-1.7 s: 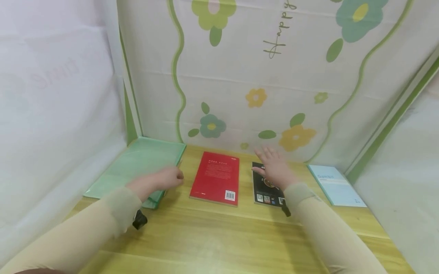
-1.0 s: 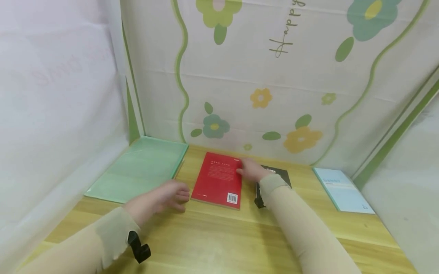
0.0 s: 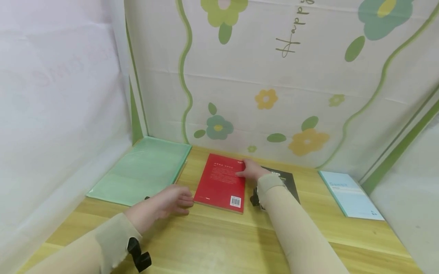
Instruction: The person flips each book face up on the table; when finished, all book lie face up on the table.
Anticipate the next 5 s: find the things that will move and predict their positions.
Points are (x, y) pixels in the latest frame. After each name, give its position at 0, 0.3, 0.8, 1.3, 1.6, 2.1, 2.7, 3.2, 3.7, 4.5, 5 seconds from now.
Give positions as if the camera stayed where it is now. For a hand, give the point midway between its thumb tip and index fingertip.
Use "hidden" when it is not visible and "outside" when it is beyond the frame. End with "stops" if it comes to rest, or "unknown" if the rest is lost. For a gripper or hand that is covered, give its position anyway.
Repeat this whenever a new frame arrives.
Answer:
red book: (222, 183) (222, 183) (223, 182) (222, 182) (223, 183) (223, 183) (224, 183) (223, 182) (223, 180) (226, 176) (226, 174)
right hand: (237, 169) (238, 169) (238, 169) (239, 167) (242, 161) (246, 157) (247, 154) (247, 152) (249, 150) (252, 145) (250, 142)

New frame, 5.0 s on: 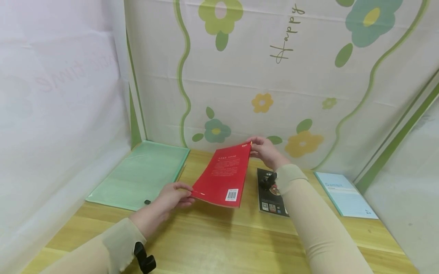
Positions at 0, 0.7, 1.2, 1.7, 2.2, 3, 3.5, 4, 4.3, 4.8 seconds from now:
left hand: (190, 192) (195, 195) (195, 194) (194, 193) (193, 191) (195, 194) (197, 196) (197, 197) (198, 199) (207, 203)

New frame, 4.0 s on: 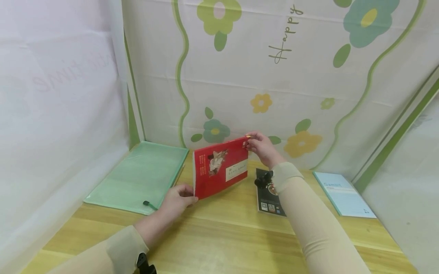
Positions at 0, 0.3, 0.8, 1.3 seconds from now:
red book: (221, 167) (220, 169) (219, 174) (219, 177)
left hand: (196, 198) (197, 199) (206, 203) (215, 209)
right hand: (248, 138) (246, 139) (241, 140) (230, 138)

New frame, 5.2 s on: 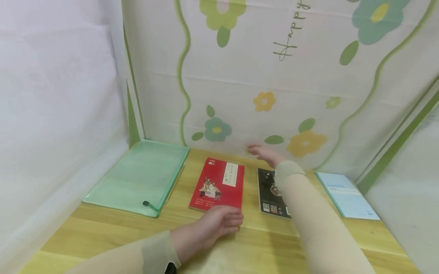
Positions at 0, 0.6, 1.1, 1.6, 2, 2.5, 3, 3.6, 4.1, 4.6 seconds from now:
black illustrated book: (275, 193) (275, 193) (275, 193) (275, 193) (282, 194) (282, 194) (281, 193) (280, 194) (282, 193) (284, 188)
left hand: (240, 213) (255, 205) (261, 200) (262, 198) (267, 203) (267, 206) (265, 207) (265, 206) (263, 206) (261, 201)
right hand: (249, 149) (287, 174) (285, 180) (285, 180) (285, 181) (285, 181) (286, 181) (291, 176) (295, 171) (297, 164)

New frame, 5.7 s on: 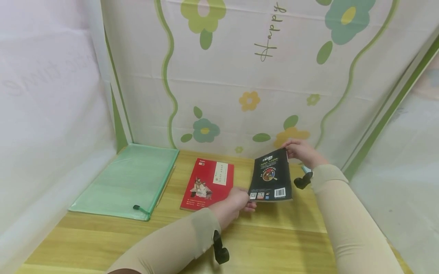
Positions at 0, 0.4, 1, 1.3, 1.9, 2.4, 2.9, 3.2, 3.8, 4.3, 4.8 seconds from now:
left hand: (251, 197) (255, 199) (259, 204) (262, 204) (261, 204) (263, 204) (264, 199) (263, 198) (266, 201) (266, 203) (267, 207)
right hand: (286, 148) (286, 148) (285, 149) (286, 148) (285, 145) (285, 144) (285, 144) (286, 143) (281, 145) (273, 147) (264, 152)

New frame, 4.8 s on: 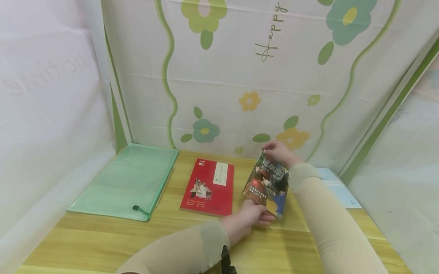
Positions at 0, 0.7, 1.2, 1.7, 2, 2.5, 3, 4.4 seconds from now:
black illustrated book: (268, 184) (264, 189) (263, 191) stops
left hand: (267, 208) (269, 215) (265, 211) (264, 210) (265, 214) (267, 214) (267, 211) (207, 209)
right hand: (264, 152) (253, 160) (251, 163) (249, 165) (249, 166) (245, 169) (248, 161) (260, 209)

